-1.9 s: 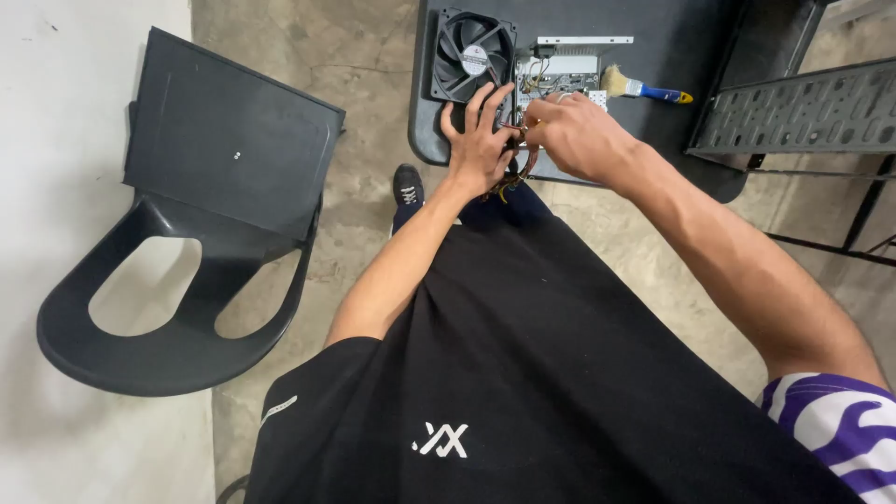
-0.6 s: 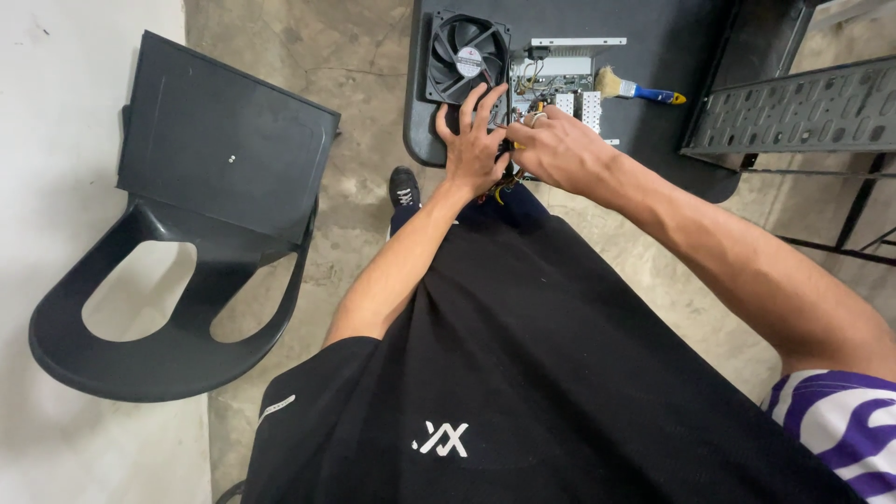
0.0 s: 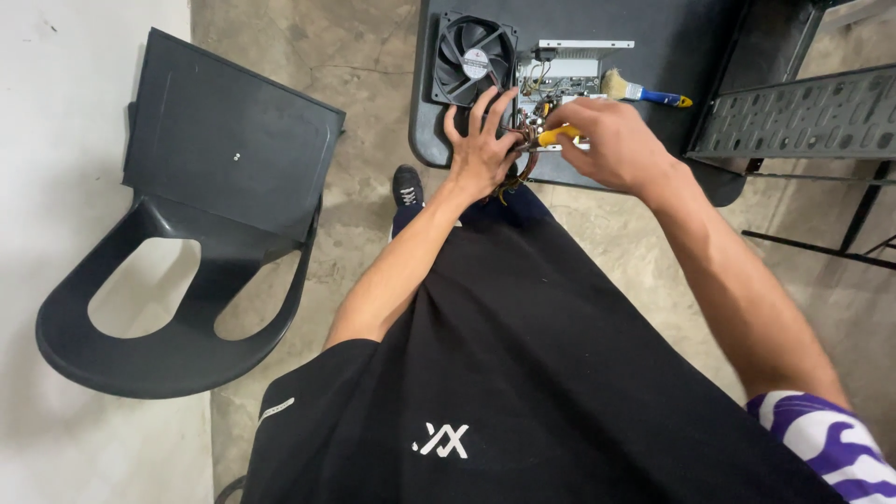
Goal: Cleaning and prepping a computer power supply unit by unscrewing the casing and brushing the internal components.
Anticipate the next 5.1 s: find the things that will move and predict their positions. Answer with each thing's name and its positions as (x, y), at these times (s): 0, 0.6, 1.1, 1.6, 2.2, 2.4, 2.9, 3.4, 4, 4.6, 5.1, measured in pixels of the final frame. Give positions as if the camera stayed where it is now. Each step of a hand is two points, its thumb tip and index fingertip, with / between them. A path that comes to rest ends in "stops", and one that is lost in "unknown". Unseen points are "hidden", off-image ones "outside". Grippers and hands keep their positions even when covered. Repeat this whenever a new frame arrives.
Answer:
yellow-handled screwdriver: (553, 136) (637, 159) (653, 165) (658, 168) (661, 186) (602, 195) (593, 199) (601, 200) (603, 197) (602, 195) (666, 174)
open power supply unit with circuit board: (563, 92) (573, 102) (579, 101) (579, 100) (578, 99) (577, 100) (574, 110) (576, 109) (578, 105) stops
left hand: (517, 148)/(513, 144) (503, 129)/(511, 153) (539, 123)/(527, 139) (532, 124)/(524, 135) (535, 129)/(526, 132) (538, 131)/(524, 136) (532, 133)/(522, 146) (540, 140)/(525, 147) (541, 131)/(528, 138) (538, 137)/(522, 133) (568, 122)/(560, 125)
right hand: (559, 137)/(551, 128) (650, 155)/(645, 153) (667, 162)/(669, 154) (671, 166)/(674, 156) (694, 158)/(708, 156) (620, 160)/(627, 148) (614, 165)/(622, 156) (616, 171)/(622, 159) (614, 169)/(623, 154) (612, 167)/(621, 154) (657, 148)/(652, 141)

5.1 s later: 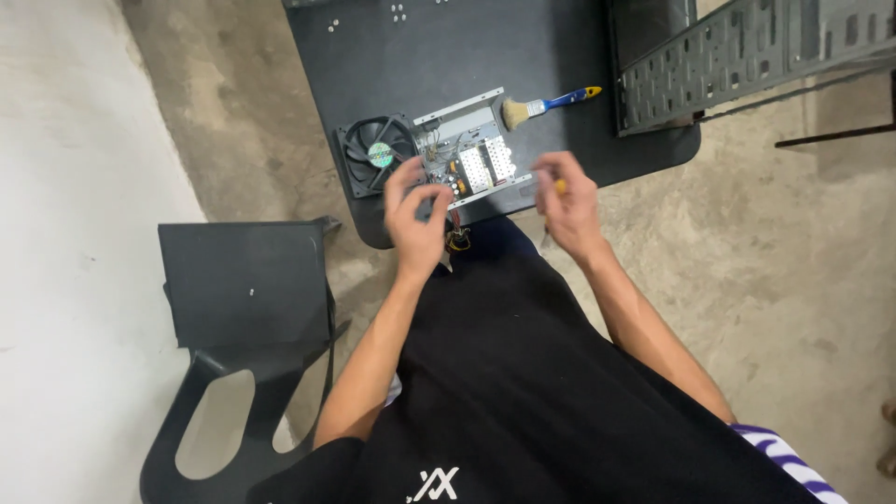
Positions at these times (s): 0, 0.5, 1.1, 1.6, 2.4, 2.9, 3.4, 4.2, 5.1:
yellow-handled screwdriver: (559, 192) (508, 99) (526, 56) (538, 24) (563, 161) (548, 159) (545, 164) (543, 167) hidden
left hand: (450, 187)/(447, 191) (459, 114)/(463, 112) (489, 213)/(483, 178) (476, 208)/(476, 191) (501, 179)/(512, 153) (492, 180)/(506, 155) (489, 181)/(508, 154) (488, 185)/(507, 155) (521, 185)/(516, 178)
right hand: (540, 173)/(531, 170) (468, 94)/(469, 89) (436, 14)/(442, 12) (527, 41)/(534, 26) (565, 166)/(565, 153) (547, 166)/(546, 151) (544, 170)/(542, 156) (542, 174)/(539, 159) (517, 179)/(530, 171)

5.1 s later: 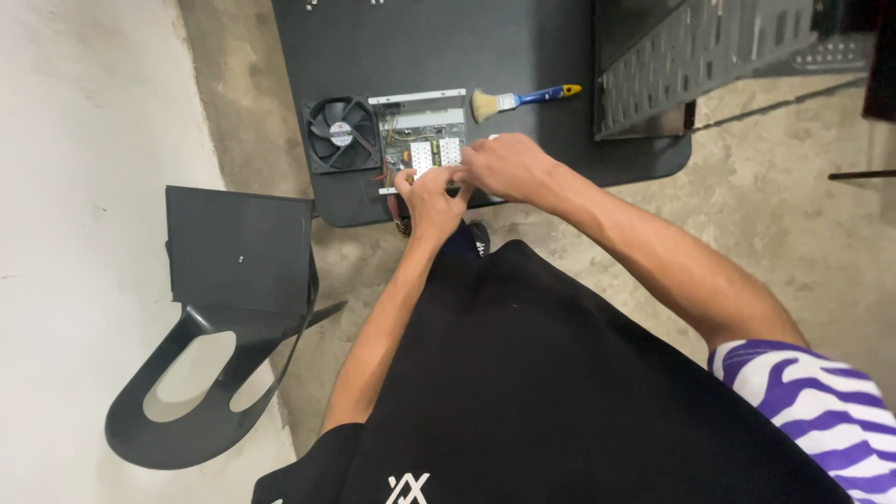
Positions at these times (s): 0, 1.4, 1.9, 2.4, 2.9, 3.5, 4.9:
yellow-handled screwdriver: hidden hidden hidden hidden (437, 174) hidden (399, 32)
left hand: (471, 180)/(466, 173) (464, 182)/(461, 182) (469, 183)/(466, 171) (477, 182)/(476, 143) (478, 173)/(470, 144) (466, 175)/(466, 146) (455, 156)/(458, 111)
right hand: (459, 172)/(476, 166) (465, 158)/(471, 160) (467, 165)/(484, 169) (465, 168)/(471, 148) (463, 165)/(486, 155) (456, 171)/(472, 152) (485, 172)/(486, 160)

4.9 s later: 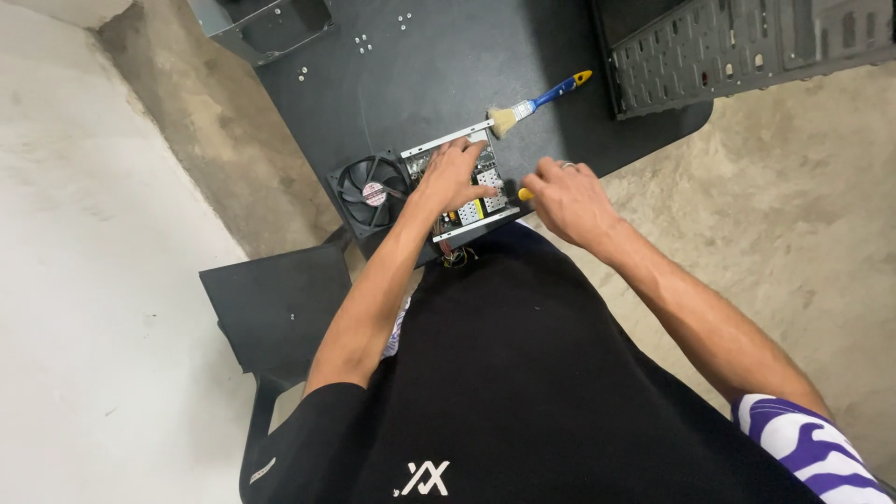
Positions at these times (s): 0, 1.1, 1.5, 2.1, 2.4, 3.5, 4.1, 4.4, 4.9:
yellow-handled screwdriver: (525, 195) (546, 164) (542, 117) stops
open power supply unit with circuit board: (458, 182) (454, 180) (458, 179) (457, 176) (456, 177) (461, 172) (448, 167) stops
left hand: (498, 190)/(485, 142) (489, 175)/(474, 136) (493, 170)/(477, 131) (491, 165)/(476, 130) (488, 163)/(475, 132) (485, 163)/(475, 143) (440, 188)/(429, 165) (425, 217)/(417, 198) (402, 221)/(392, 210)
right hand: (533, 198)/(530, 187) (554, 169)/(558, 160) (518, 177)/(508, 175) (507, 180)/(506, 177) (506, 176)/(506, 180) (501, 109)/(491, 104) (422, 22)/(419, 11) (417, 21)/(415, 12) (517, 104)/(515, 98)

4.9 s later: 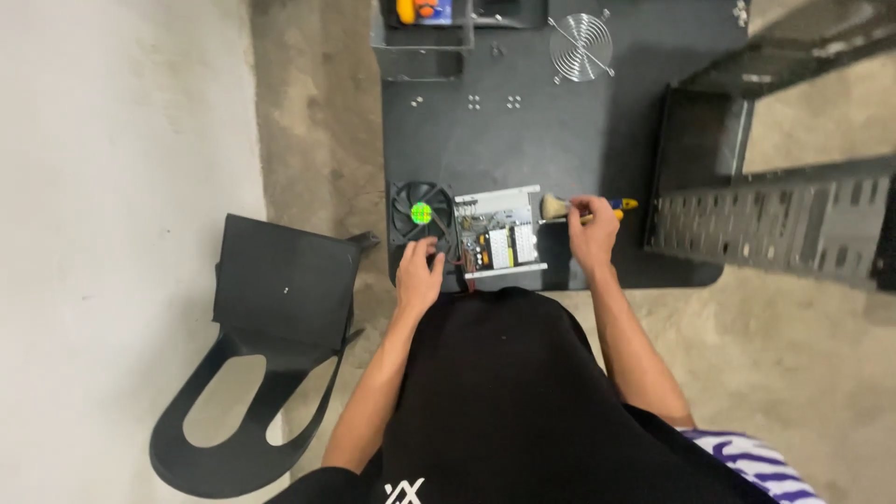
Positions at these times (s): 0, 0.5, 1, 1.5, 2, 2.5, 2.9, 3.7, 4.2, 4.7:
yellow-handled screwdriver: (585, 218) (588, 216) (655, 160) stops
blue-handled paintbrush: (582, 207) (577, 200) (584, 208) (581, 219) (554, 214) (549, 207) (558, 202) (544, 230) (549, 223) (535, 206)
open power supply unit with circuit board: (498, 232) (499, 237) (497, 231) (501, 234) (497, 240) (498, 236) (503, 241) (507, 246) stops
left hand: (440, 255)/(436, 242) (488, 254)/(486, 233) (529, 268)/(531, 227) (532, 266)/(530, 228) (520, 279)/(523, 237) (528, 273)/(521, 224) (534, 276)/(518, 229) (522, 283)/(509, 239) stops
right hand: (572, 207)/(573, 202) (604, 217)/(602, 197) (598, 224)/(612, 214) (585, 255)/(580, 253) (533, 255)/(541, 250) (524, 258)/(536, 245) (559, 246)/(554, 243) (557, 253)/(557, 249) (560, 251)/(557, 257) (530, 230)/(522, 227)

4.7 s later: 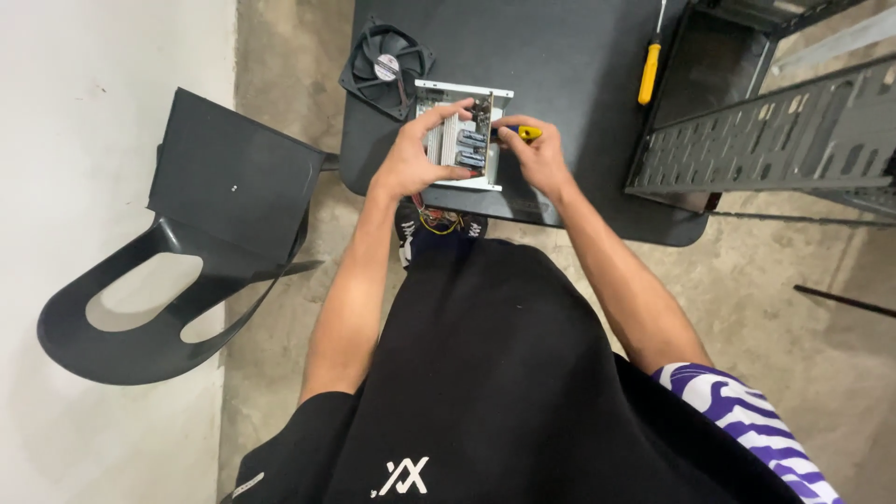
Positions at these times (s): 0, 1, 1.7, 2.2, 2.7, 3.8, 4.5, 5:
blue-handled paintbrush: (515, 133) (513, 133) (518, 154) (512, 150) (512, 152) (523, 139) (520, 153) (514, 162)
right hand: (498, 130)/(489, 125) (511, 139)/(505, 131) (512, 165)/(511, 163) (510, 136)/(510, 138) (487, 152)/(488, 143) (514, 137)/(510, 136) (509, 158)/(508, 156) (503, 171)/(502, 167)

